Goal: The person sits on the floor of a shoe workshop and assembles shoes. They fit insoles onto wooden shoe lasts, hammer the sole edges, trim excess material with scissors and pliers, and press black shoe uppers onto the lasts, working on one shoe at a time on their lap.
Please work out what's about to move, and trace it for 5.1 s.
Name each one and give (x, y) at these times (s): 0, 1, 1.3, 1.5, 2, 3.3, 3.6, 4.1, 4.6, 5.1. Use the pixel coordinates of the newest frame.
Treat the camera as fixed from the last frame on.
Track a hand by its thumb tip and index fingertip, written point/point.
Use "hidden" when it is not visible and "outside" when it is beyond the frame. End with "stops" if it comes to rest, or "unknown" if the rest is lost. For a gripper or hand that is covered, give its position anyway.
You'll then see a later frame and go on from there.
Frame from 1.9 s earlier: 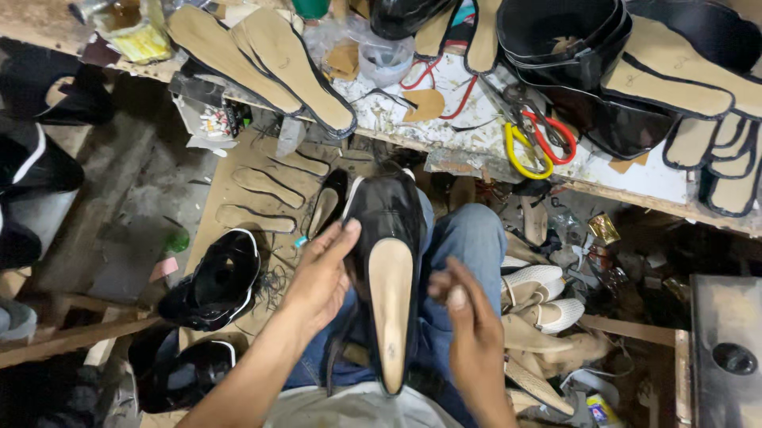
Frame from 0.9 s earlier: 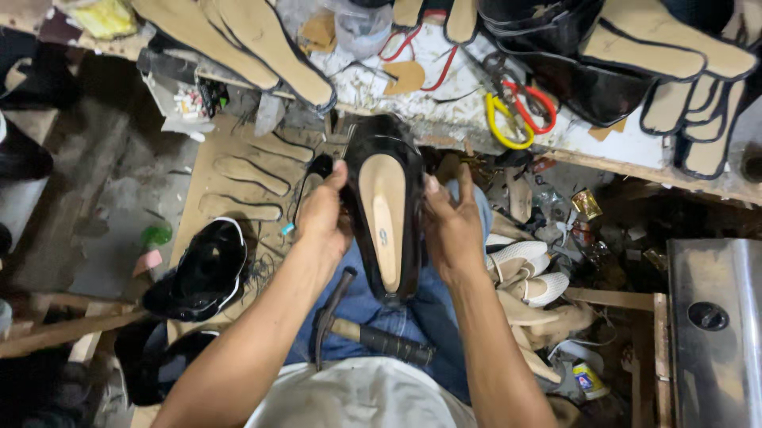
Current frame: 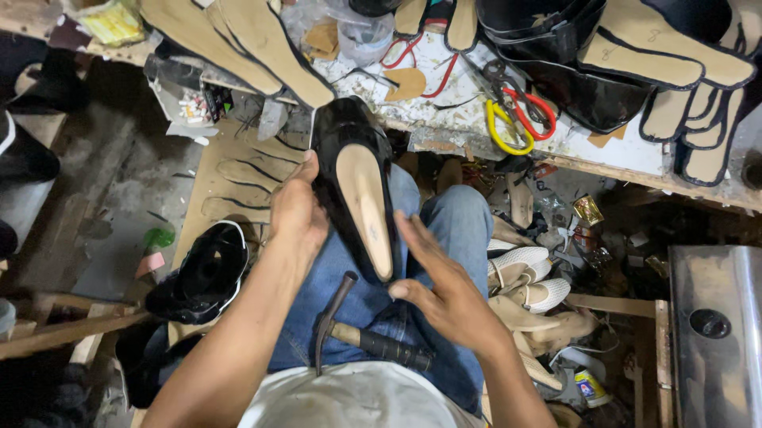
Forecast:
black shoe upper on a last with tan insole: (355, 190) (409, 223) (416, 226) (406, 240) (384, 271) (391, 211) (348, 223) (364, 228) (368, 208) (383, 196)
dark metal pincer pliers: (506, 94) (506, 94) (506, 94) (506, 94) (506, 94) (506, 94) (506, 94) (506, 94) (501, 86) (494, 81)
left hand: (314, 155)/(326, 149) (366, 193)/(366, 213) (338, 190)/(378, 202) (342, 188)/(390, 205) (343, 253)/(358, 237) (367, 260)/(389, 240) (372, 273)/(391, 258) (364, 238)/(378, 163) (365, 208)/(343, 170) (388, 204)/(364, 164)
right hand: (390, 285)/(396, 218) (400, 252)/(439, 242) (403, 269)/(426, 261) (413, 327)/(388, 315) (420, 251)/(408, 224) (455, 198)/(442, 193) (398, 231)/(389, 202) (402, 233)/(383, 204) (521, 107)/(529, 107) (481, 107)/(497, 101)

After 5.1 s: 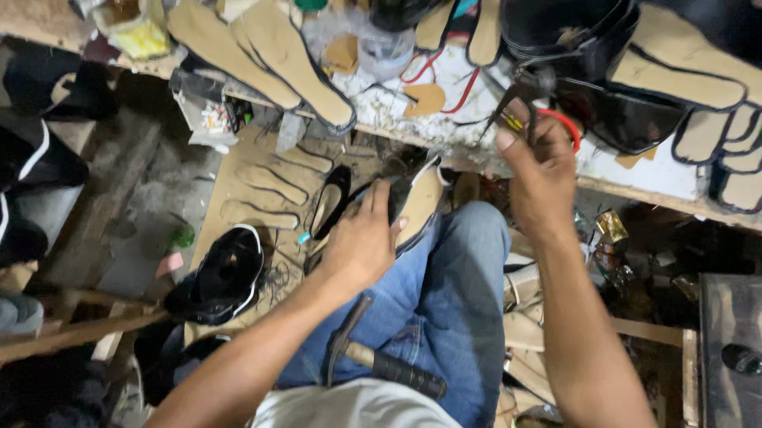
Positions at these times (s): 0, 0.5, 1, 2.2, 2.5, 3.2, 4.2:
black shoe upper on a last with tan insole: (399, 214) (396, 211) (399, 207) (389, 235) (378, 181) (389, 222) (399, 211)
dark metal pincer pliers: (519, 105) (430, 234) (425, 221) (417, 234) (436, 242) (418, 281) (403, 313)
left hand: (404, 222)/(381, 180) (397, 221)/(375, 177) (397, 223)/(377, 179) (390, 225)/(387, 181) (365, 219)/(348, 156) (338, 289)/(345, 245) (329, 304)/(332, 269)
right hand: (504, 129)/(521, 123) (436, 253)/(435, 222) (430, 243)/(429, 209) (418, 251)/(429, 244) (417, 253)/(421, 249) (417, 290)/(417, 281) (405, 333)/(405, 294)

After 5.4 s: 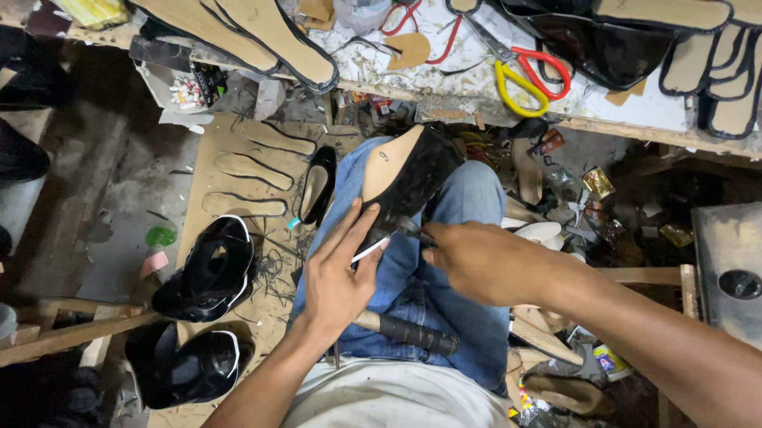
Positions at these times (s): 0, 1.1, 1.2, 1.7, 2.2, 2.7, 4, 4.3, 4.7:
black shoe upper on a last with tan insole: (402, 184) (392, 177) (397, 176) (402, 173) (400, 179) (399, 171) (398, 180) (398, 178) (388, 158)
dark metal pincer pliers: (417, 233) (379, 217) (394, 224) (404, 210) (393, 206) (398, 209) (492, 117) (501, 52) (517, 61)
left hand: (378, 244)/(373, 205) (363, 192)/(364, 161) (365, 197)/(364, 163) (376, 209)/(373, 170) (370, 197)/(373, 165) (374, 196)/(372, 164) (380, 193)/(372, 154) (378, 205)/(374, 162) (321, 139)/(360, 127)
right hand: (426, 261)/(436, 248) (396, 241)/(390, 222) (427, 252)/(420, 228) (419, 236)/(429, 223) (401, 223)/(404, 208) (425, 236)/(418, 212) (485, 137)/(503, 117) (474, 91)/(482, 58) (430, 184)/(433, 138)

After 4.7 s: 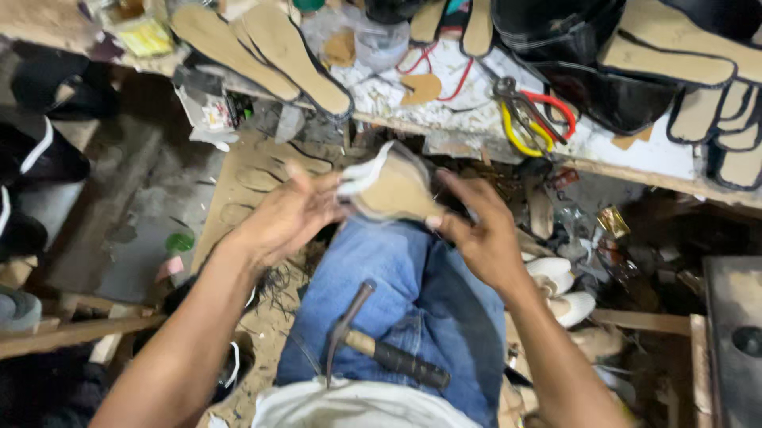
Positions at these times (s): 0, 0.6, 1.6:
black shoe upper on a last with tan insole: (393, 190) (397, 195) (324, 191)
hammer with black-wrapped handle: (377, 350) (377, 350) (433, 304)
left hand: (329, 170)/(370, 159) (378, 183)/(367, 141) (321, 212)/(301, 172)
right hand: (432, 217)/(437, 174) (417, 227)/(416, 222) (445, 306)/(402, 285)

